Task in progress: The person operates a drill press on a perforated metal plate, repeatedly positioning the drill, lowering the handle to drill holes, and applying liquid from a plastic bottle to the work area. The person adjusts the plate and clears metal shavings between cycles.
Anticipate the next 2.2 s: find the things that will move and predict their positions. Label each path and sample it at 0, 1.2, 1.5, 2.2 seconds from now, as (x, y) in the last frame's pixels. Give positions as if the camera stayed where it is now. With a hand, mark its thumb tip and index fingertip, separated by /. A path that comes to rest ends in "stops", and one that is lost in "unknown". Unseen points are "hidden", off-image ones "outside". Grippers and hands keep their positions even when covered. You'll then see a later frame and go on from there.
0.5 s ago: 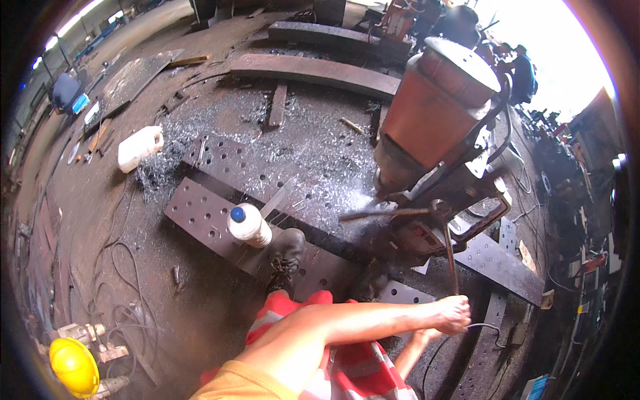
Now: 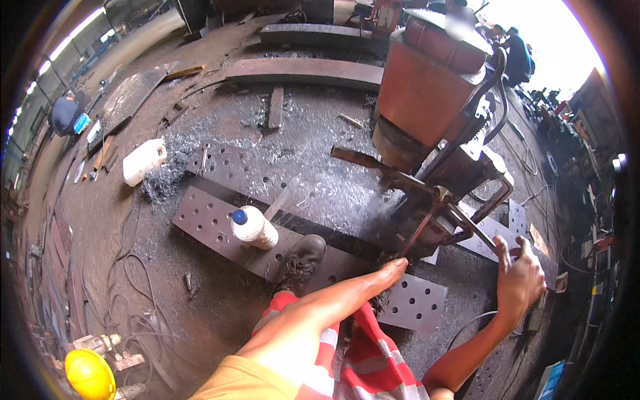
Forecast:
three-spoke drill press feed handle: (441, 198) (427, 186) stops
left hand: (391, 275)/(388, 270) (354, 255)/(358, 250) (363, 261)/(366, 256) (420, 224)/(417, 223)
right hand: (503, 248)/(523, 243) (456, 260)/(454, 270) stops

